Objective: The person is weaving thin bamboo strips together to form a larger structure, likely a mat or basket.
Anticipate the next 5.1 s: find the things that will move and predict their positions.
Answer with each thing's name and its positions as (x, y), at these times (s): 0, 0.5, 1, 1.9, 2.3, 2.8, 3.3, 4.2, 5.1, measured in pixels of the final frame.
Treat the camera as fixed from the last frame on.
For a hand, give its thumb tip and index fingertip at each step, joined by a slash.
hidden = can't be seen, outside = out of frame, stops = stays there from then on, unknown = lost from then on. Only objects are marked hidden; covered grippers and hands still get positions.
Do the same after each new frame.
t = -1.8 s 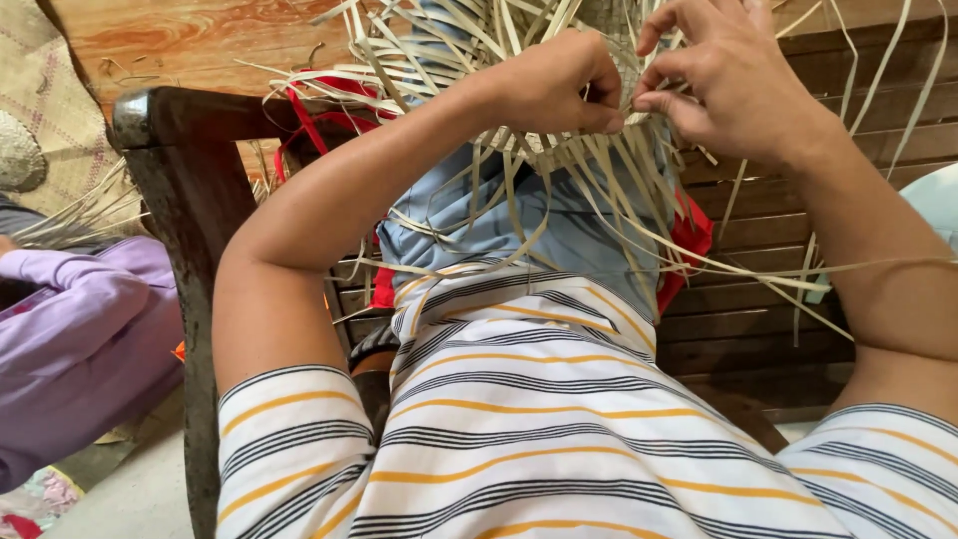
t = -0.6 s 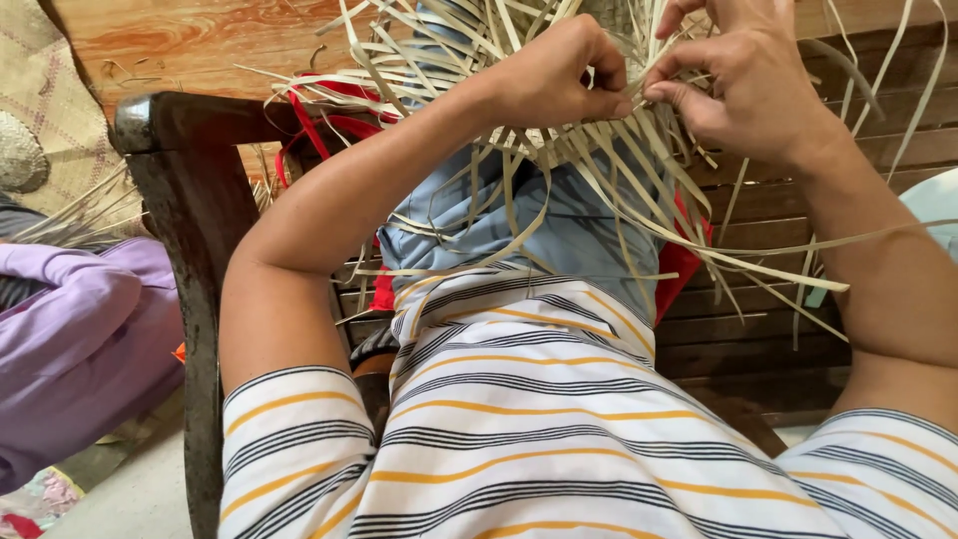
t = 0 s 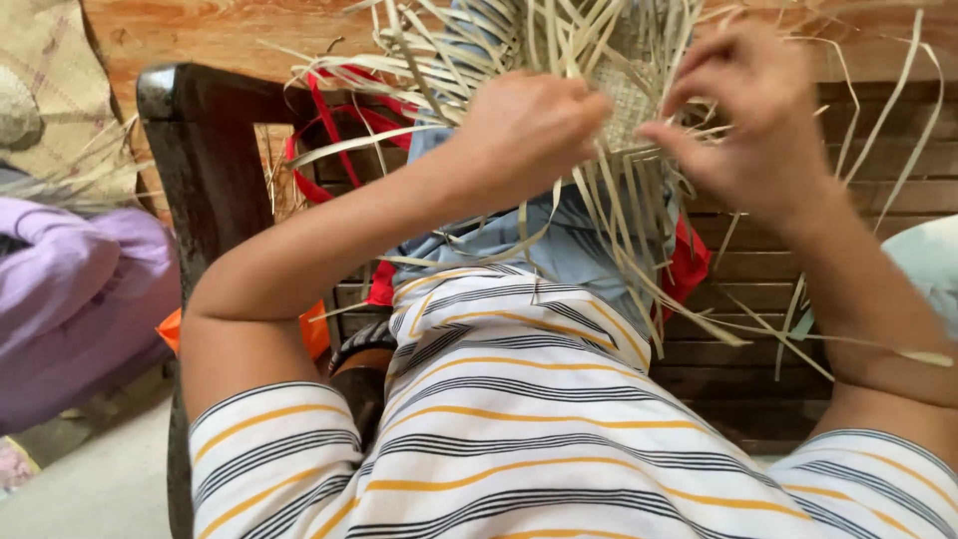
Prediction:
partly woven bamboo strip basket: (581, 72) (563, 84) (578, 95) (603, 87) (609, 87) (614, 74) (606, 73) (586, 70) (578, 83)
left hand: (597, 134)/(576, 127) (533, 193)/(517, 205) (564, 180)/(544, 179) (577, 170)/(580, 150) (614, 162)/(593, 149) (618, 159)/(612, 154) (606, 156)/(593, 140) (610, 139)/(592, 135) (623, 192)/(618, 178)
right hand: (628, 132)/(665, 115) (526, 180)/(541, 171) (614, 175)/(620, 177) (676, 157)/(677, 168) (680, 152)/(694, 178) (683, 152)/(696, 173) outside (614, 162)/(621, 163) (609, 170)/(607, 166)

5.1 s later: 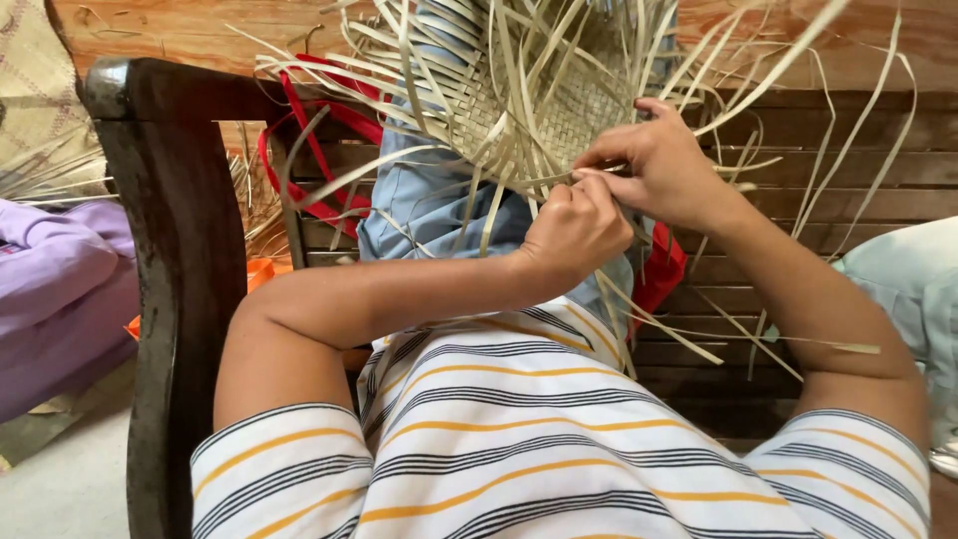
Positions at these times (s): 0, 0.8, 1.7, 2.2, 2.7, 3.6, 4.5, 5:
partly woven bamboo strip basket: (551, 93) (567, 70) (565, 81) (552, 80) (553, 78) (552, 89) (559, 79) (551, 82)
left hand: (594, 204)/(590, 190) (606, 170)/(607, 159) (575, 178)/(577, 177) (574, 173)/(565, 148) (551, 140)/(548, 152) (589, 197)/(596, 188) (579, 171)/(563, 138) (587, 195)/(612, 184)
right hand: (581, 183)/(578, 178) (598, 163)/(591, 167) (589, 176)/(592, 165) (585, 177)/(582, 178) (585, 167)/(575, 176) (596, 178)/(588, 178) (573, 180)/(565, 170) (567, 175)/(584, 189)

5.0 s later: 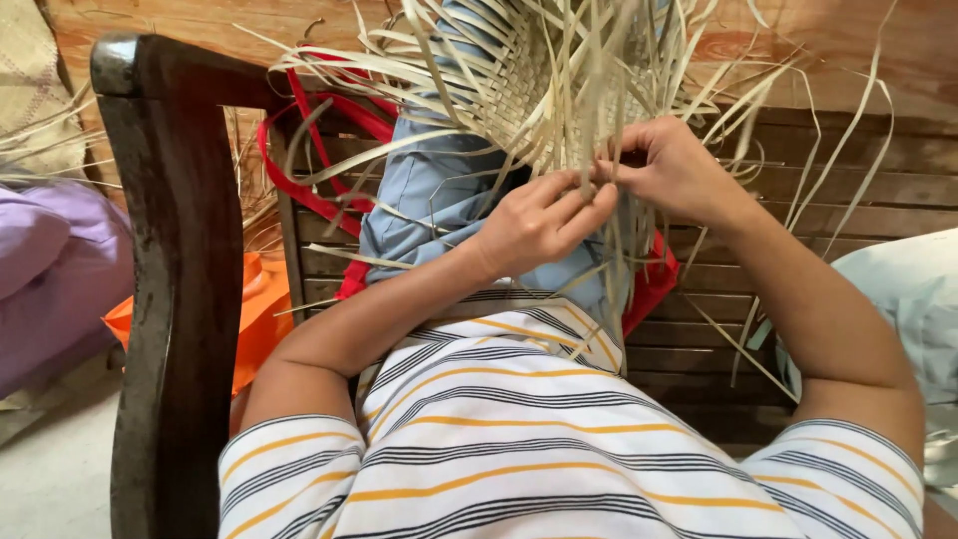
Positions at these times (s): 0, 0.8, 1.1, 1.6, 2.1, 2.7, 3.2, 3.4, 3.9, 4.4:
partly woven bamboo strip basket: (569, 82) (577, 77) (575, 73) (573, 77) (569, 90) (568, 85) (561, 82) (557, 82) (584, 77) (587, 64)
left hand: (600, 195)/(626, 183) (580, 165)/(590, 161) (596, 161)/(585, 160) (584, 196)/(606, 177) (579, 229)/(603, 214) (569, 157)/(635, 78) (588, 191)/(632, 167) (585, 195)/(617, 170) (583, 178)/(616, 145) (564, 196)/(634, 149)
right hand: (579, 175)/(595, 189) (589, 173)/(601, 183) (578, 192)/(585, 190) (579, 187)/(595, 192) (582, 189)/(595, 201) (574, 204)/(570, 189) (577, 173)/(580, 185) (592, 194)/(593, 198) (600, 164)/(608, 142) (600, 159)/(606, 176)

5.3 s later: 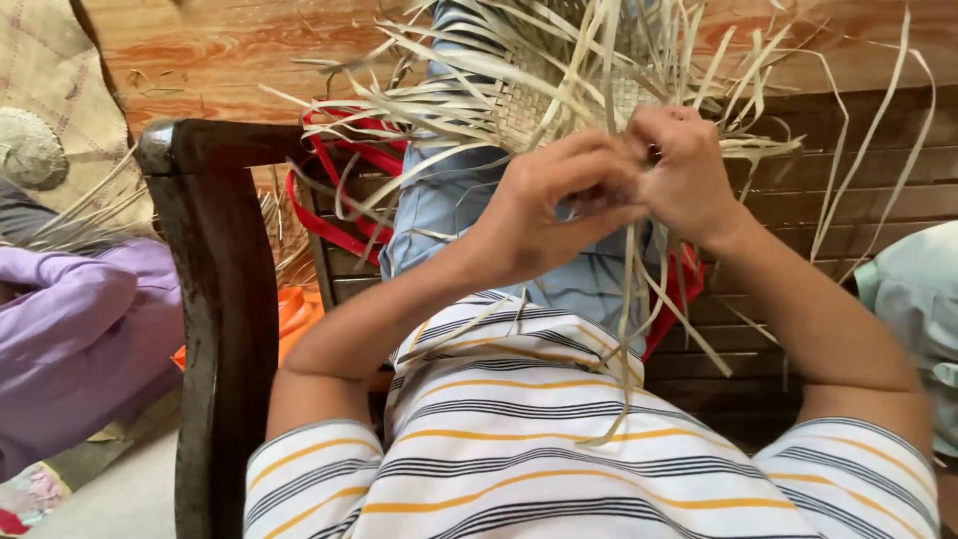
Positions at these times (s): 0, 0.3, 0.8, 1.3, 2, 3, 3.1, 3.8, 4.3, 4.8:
partly woven bamboo strip basket: (581, 87) (581, 92) (581, 95) (589, 97) (594, 99) (552, 114) (559, 110) (556, 102) (546, 98) (559, 97)
left hand: (642, 212)/(638, 199) (759, 178)/(713, 149) (651, 151)/(622, 153) (622, 144)/(597, 131) (600, 157)/(582, 159) (598, 176)/(570, 180) (606, 172)/(584, 177) (611, 236)/(618, 223) (635, 246)/(670, 220) (589, 173)/(583, 182)
right hand: (600, 168)/(635, 165) (600, 179)/(601, 173) (620, 180)/(633, 162) (657, 141)/(659, 135) (945, 203)/(930, 207) (589, 205)/(585, 203) (597, 201)/(589, 195) (590, 169)/(592, 168) (597, 156)/(605, 158) (599, 172)/(606, 178)

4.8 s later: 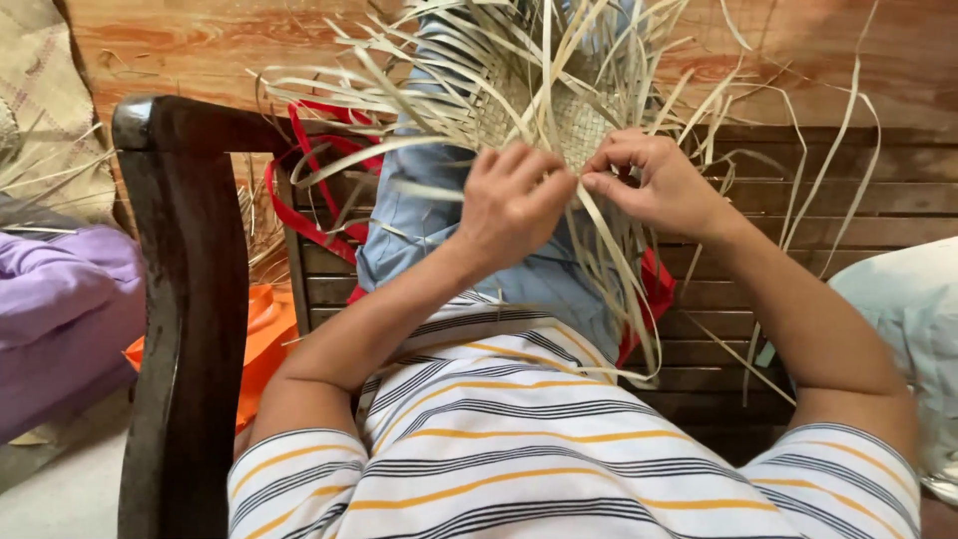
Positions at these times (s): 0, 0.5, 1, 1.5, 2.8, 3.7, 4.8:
partly woven bamboo strip basket: (551, 105) (553, 103) (539, 105) (534, 118) (537, 128) (541, 114) (533, 120)
left hand: (576, 179)/(570, 187) (572, 166)/(573, 179) (571, 184)/(579, 183) (589, 232)/(592, 229) (546, 226)/(554, 198) (540, 252)/(534, 212) (561, 230)/(559, 237)
right hand: (584, 181)/(590, 187) (583, 194)/(594, 205) (570, 185)/(571, 199) (564, 198)/(561, 202) (563, 217)/(567, 216) (550, 201)/(560, 199) (553, 191)/(560, 205)

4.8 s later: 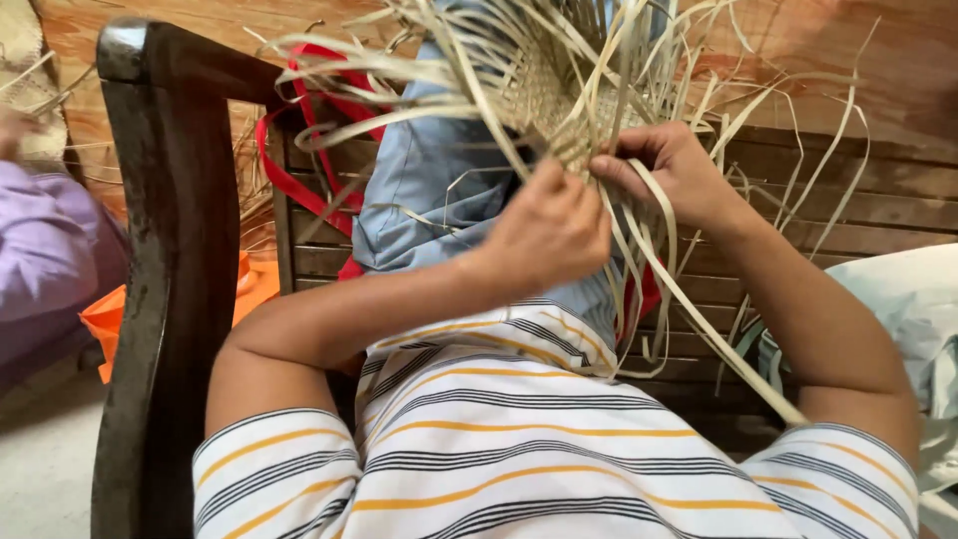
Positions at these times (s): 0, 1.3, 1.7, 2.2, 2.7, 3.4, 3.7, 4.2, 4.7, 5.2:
partly woven bamboo strip basket: (576, 93) (595, 103) (600, 97) (589, 99) (577, 104) (603, 96) (614, 98) (588, 84) (591, 67) (595, 97)
left hand: (594, 211)/(591, 218) (571, 169)/(573, 173) (572, 159)/(578, 158) (579, 151)/(590, 139) (599, 101)/(628, 113) (666, 173)/(703, 162) (676, 195)/(666, 208) (615, 172)/(584, 152) (609, 151)/(583, 149) (605, 166)/(578, 164)
right hand: (587, 171)/(593, 186) (595, 202)/(581, 194) (586, 201)/(587, 199) (587, 203)/(583, 204) (585, 199)/(582, 202) (599, 175)/(614, 154) (611, 197)/(639, 196) (621, 183)/(655, 181) (568, 187)/(564, 172) (626, 163)/(633, 171)

